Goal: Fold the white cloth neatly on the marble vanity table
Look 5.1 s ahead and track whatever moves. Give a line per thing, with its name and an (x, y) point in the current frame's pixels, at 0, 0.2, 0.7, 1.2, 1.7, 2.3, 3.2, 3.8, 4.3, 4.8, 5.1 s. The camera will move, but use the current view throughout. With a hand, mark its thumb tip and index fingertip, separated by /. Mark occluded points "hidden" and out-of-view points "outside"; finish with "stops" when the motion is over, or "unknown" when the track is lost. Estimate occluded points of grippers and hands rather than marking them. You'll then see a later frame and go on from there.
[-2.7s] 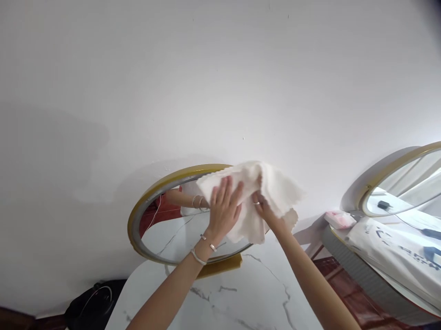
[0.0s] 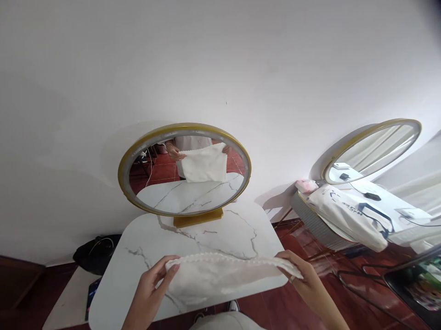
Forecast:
white cloth: (224, 277) (232, 279) (243, 252) (238, 251) (239, 236) (243, 236) (247, 244) (251, 250) (244, 249) (240, 246) (219, 255)
left hand: (180, 264)/(180, 261) (183, 265)/(183, 264) (212, 216)/(214, 217) (225, 224)/(224, 213) (231, 210)/(228, 207) (240, 246)/(240, 231) unknown
right hand: (280, 268)/(273, 264) (286, 266)/(285, 276) (255, 209)/(256, 211) (237, 223)/(239, 213) (240, 209)/(240, 201) (246, 232)/(247, 221) unknown

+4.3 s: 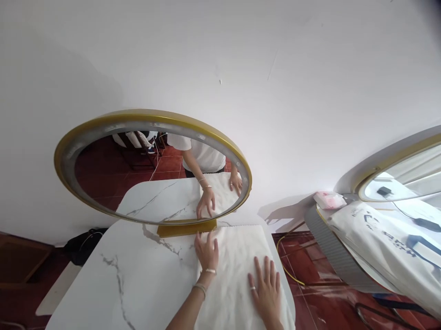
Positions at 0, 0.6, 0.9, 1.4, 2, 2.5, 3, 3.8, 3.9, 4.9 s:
white cloth: (236, 277) (232, 272) (204, 280) (185, 283) (181, 285) (174, 288) (168, 292) (135, 272) (136, 266) (137, 254)
left hand: (214, 241)/(214, 233) (221, 249)/(221, 233) (193, 254)/(188, 238) (197, 249)/(200, 235) (193, 247)/(194, 232) (193, 252)/(198, 237) (187, 253)/(190, 237) (139, 236)/(139, 225) (140, 230)/(141, 221) (138, 233)/(137, 221)
right hand: (250, 277)/(257, 260) (239, 286)/(242, 267) (204, 318)/(208, 283) outside/(179, 297) outside/(176, 301) outside/(172, 303) outside/(165, 303) (151, 244)/(157, 228) (152, 235)/(158, 224) (149, 230)/(154, 222)

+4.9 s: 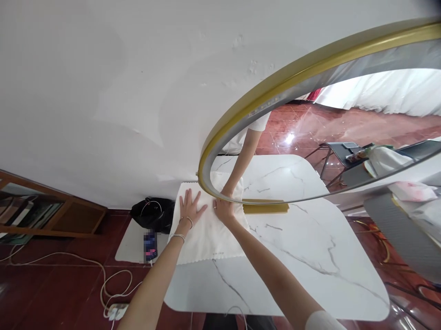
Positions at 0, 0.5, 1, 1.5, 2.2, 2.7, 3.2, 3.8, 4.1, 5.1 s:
white cloth: (207, 225) (198, 260) (248, 266) (247, 261) (244, 251) (281, 247) (353, 268) (417, 148) (372, 159) (369, 143)
left hand: (204, 205)/(200, 194) (183, 270)/(176, 254) (235, 266)/(234, 249) (231, 256)/(234, 240) (229, 253)/(228, 239) (259, 238)/(258, 228) (325, 279)/(348, 291) outside outside/(439, 82) (439, 16)/outside
right hand: (213, 203)/(214, 196) (192, 296)/(188, 261) (243, 288)/(242, 264) (237, 275)/(238, 255) (240, 276)/(237, 254) (272, 276)/(269, 262) (315, 250)/(305, 250) outside outside (422, 73)/outside

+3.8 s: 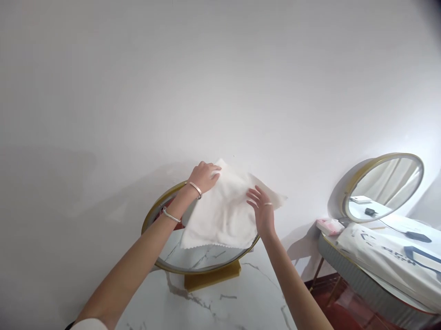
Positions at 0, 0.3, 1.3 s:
white cloth: (227, 209) (232, 214) (206, 211)
left hand: (217, 173)/(221, 170) (236, 180)/(236, 182) (194, 182)/(203, 175)
right hand: (265, 193)/(252, 186) (252, 203)/(257, 193) (212, 187)/(211, 175)

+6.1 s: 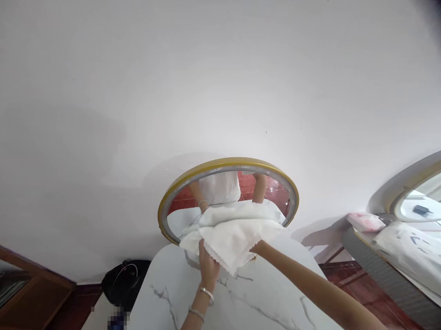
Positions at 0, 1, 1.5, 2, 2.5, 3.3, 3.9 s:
white cloth: (232, 241) (256, 223) (240, 240) (284, 206) (257, 263) (244, 283) (245, 284)
left hand: (218, 248)/(212, 235) (240, 227)/(243, 211) (233, 251)/(230, 235) (274, 205)/(286, 198) (244, 278)/(254, 278) (222, 277)/(225, 273) (205, 289)/(201, 299)

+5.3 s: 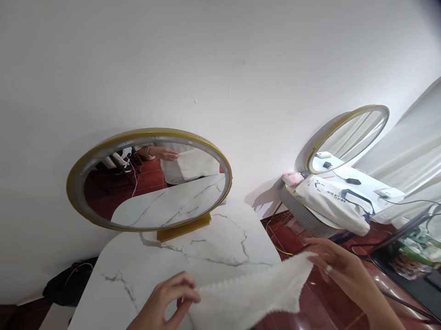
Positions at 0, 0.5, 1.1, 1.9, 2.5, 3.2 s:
white cloth: (249, 295) (244, 268) (242, 262) (238, 251) (230, 237) (233, 243)
right hand: (309, 259)/(302, 244) (254, 221)/(252, 215) (262, 229)/(259, 231) (254, 218)/(254, 215) (225, 221)/(224, 210) (235, 230)/(236, 217)

